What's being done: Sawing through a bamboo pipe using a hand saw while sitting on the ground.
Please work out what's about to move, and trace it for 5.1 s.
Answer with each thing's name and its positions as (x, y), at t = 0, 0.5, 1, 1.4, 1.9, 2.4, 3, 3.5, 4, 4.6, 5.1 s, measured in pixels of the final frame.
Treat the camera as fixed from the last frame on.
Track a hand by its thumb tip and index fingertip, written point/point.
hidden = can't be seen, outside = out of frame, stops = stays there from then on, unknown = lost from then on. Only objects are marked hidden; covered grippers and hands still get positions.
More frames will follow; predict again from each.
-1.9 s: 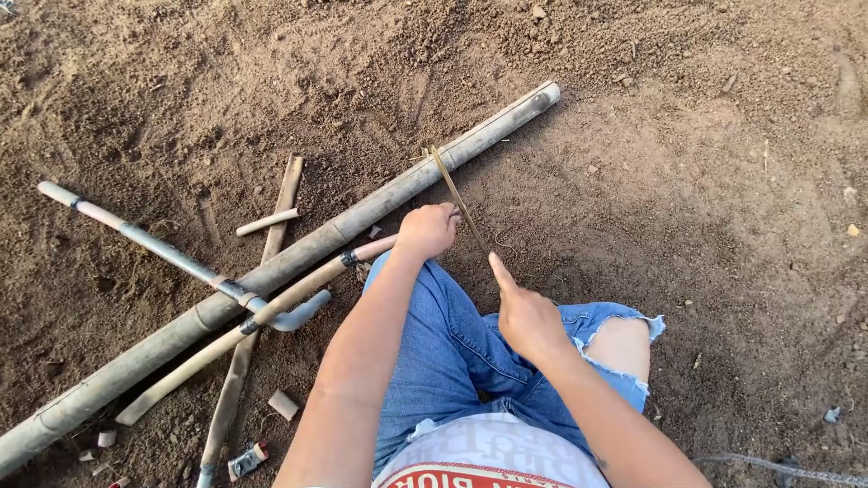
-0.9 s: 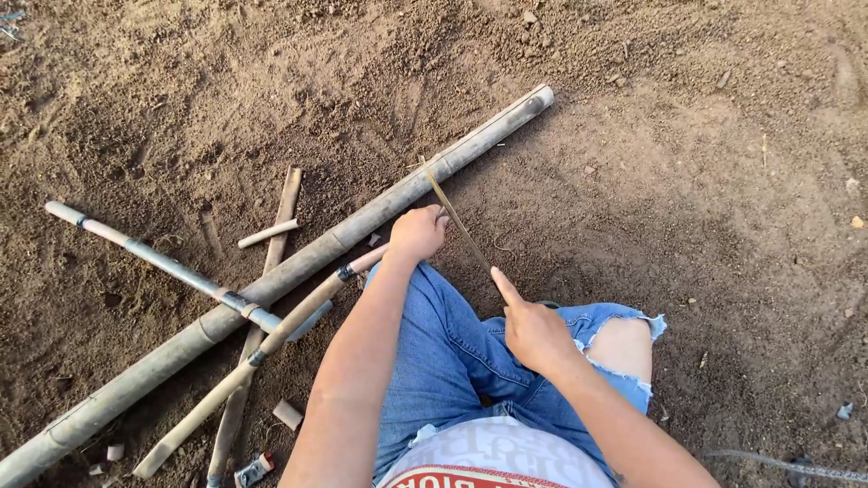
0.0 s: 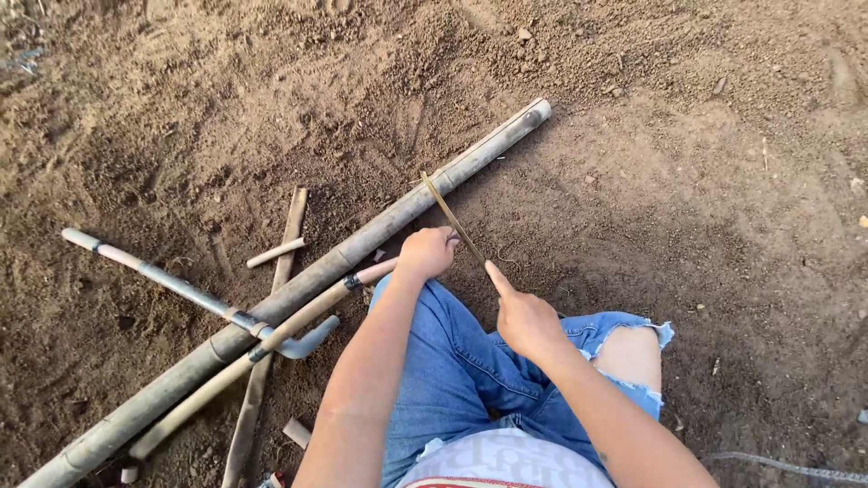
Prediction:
hand saw: (462, 232) (466, 240) (469, 249) (464, 246) (469, 251) (463, 241) (467, 244) (464, 241) (465, 239) (472, 247) (463, 234)
right hand: (510, 299)/(496, 264) (520, 308)/(503, 272) (524, 322)/(507, 285) (516, 321)/(500, 285) (526, 332)/(509, 294) (510, 314)/(495, 278) (517, 319)/(502, 283) (513, 317)/(497, 280) (515, 313)/(498, 275) (524, 322)/(507, 284) (507, 300)/(490, 264)

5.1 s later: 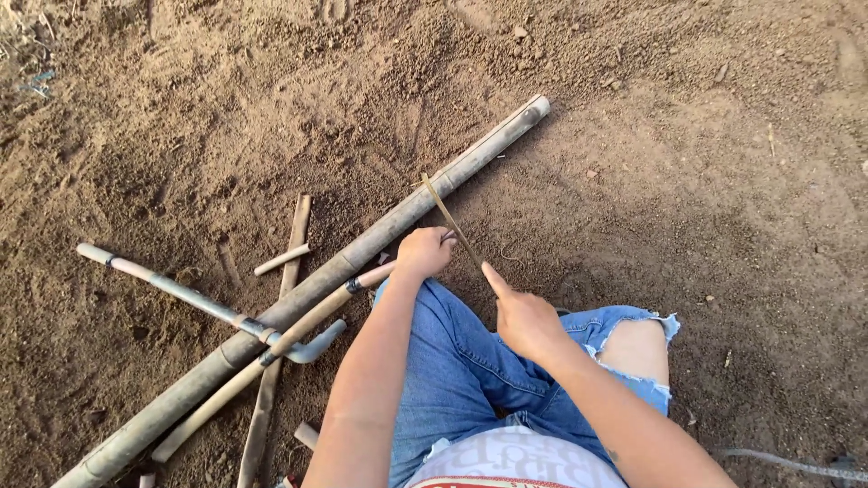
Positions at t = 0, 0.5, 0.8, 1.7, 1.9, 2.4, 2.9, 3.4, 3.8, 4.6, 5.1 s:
hand saw: (461, 236) (459, 236) (465, 245) (469, 247) stops
right hand: (508, 301)/(490, 265) (502, 298)/(485, 262) (512, 316)/(497, 271) (515, 315)/(503, 270) (517, 316)/(503, 271) (517, 317)/(506, 271) stops

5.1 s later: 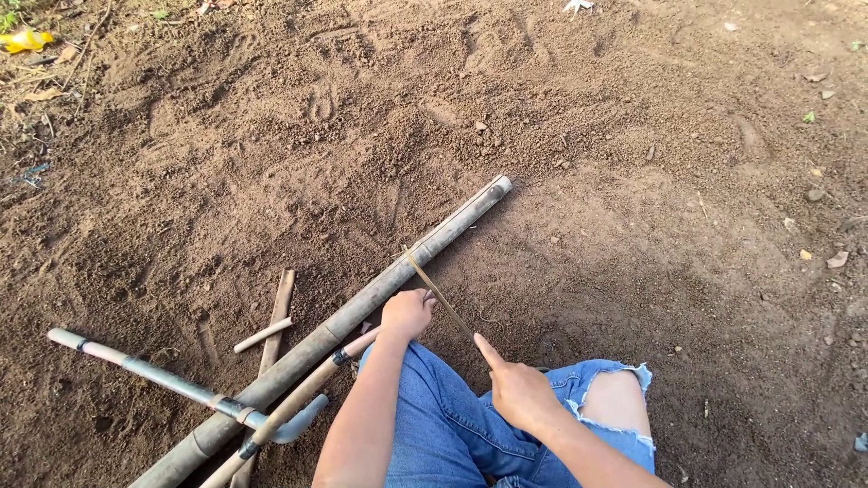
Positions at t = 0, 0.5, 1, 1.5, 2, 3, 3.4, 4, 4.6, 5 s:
right hand: (495, 374)/(483, 330) (499, 376)/(485, 333) (502, 380)/(485, 336) (492, 372)/(475, 328) (490, 372)/(474, 330) (499, 378)/(482, 336) (497, 371)/(482, 330) (502, 357)/(486, 327) (500, 356)/(484, 326) (502, 366)/(484, 334)

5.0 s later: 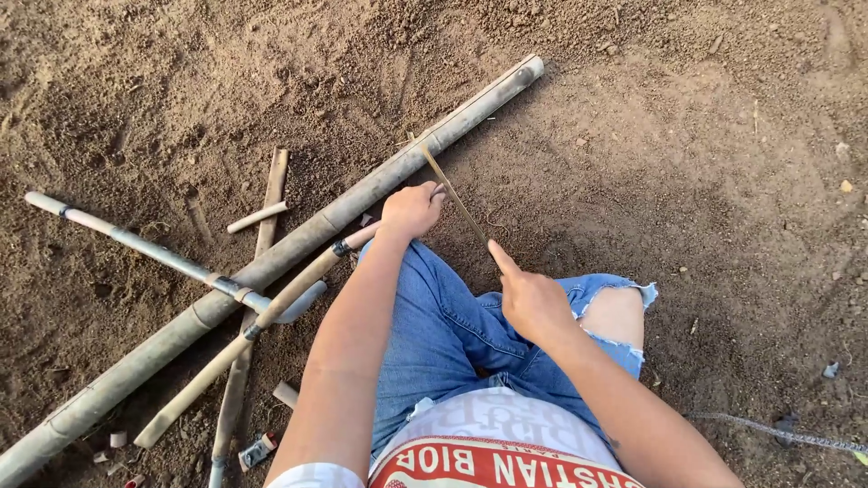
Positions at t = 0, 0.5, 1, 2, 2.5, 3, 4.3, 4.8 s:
hand saw: (461, 205) (464, 211) (449, 191) (448, 185) (463, 211) stops
right hand: (512, 278)/(496, 242) (524, 284)/(506, 248) (494, 251)/(480, 219) (492, 245)/(480, 214) (516, 284)/(501, 249) (509, 286)/(494, 251) (516, 285)/(502, 251) (509, 278)/(495, 244)

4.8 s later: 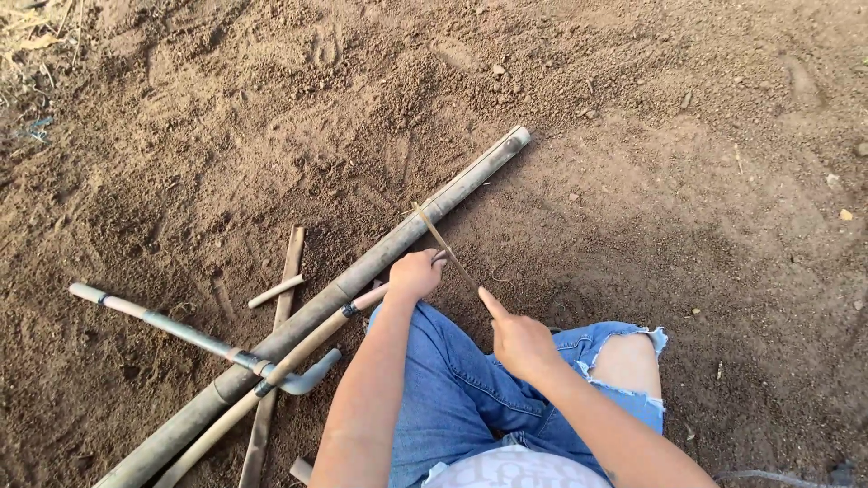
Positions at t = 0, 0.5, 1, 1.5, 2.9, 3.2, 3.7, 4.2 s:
right hand: (503, 320)/(487, 288) (493, 309)/(478, 280) (493, 313)/(480, 283) (493, 315)/(479, 282) (494, 304)/(482, 275) (495, 303)/(482, 276) (515, 326)/(500, 296) (498, 301)/(484, 273)

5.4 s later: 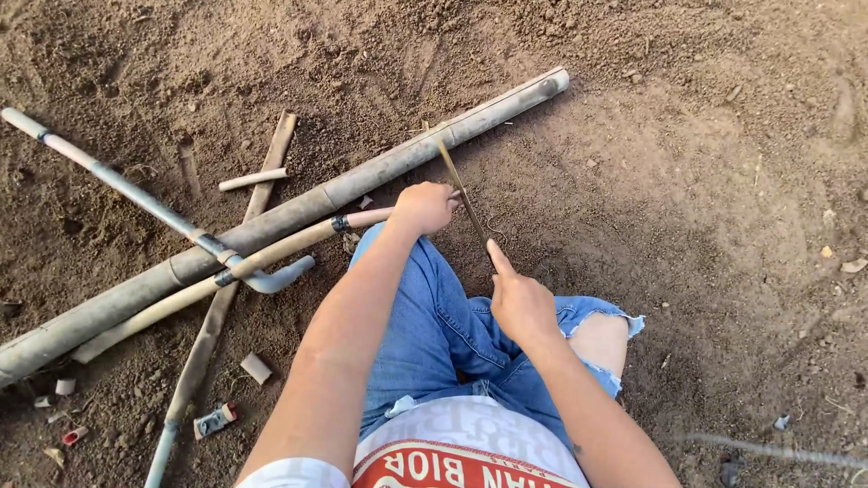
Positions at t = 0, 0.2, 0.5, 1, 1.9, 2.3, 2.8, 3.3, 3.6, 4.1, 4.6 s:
hand saw: (469, 205) (475, 220) (465, 190) (481, 228) (479, 226) (465, 194) (472, 218) (472, 224) (472, 230) (472, 227) (464, 209)
thin bamboo pipe with black bindings: (274, 253) (274, 256) (277, 255) (278, 265) (280, 255) (279, 252) (278, 266) (279, 270) (274, 269) (278, 267) (276, 259)
right hand: (503, 277)/(494, 242) (515, 302)/(505, 266) (497, 253)/(489, 220) (519, 314)/(510, 277) (519, 304)/(509, 269) (489, 258)/(483, 225) (502, 295)/(493, 260) (495, 316)/(495, 272) (493, 302)/(497, 267) (502, 288)/(498, 269) (489, 256)/(483, 240)

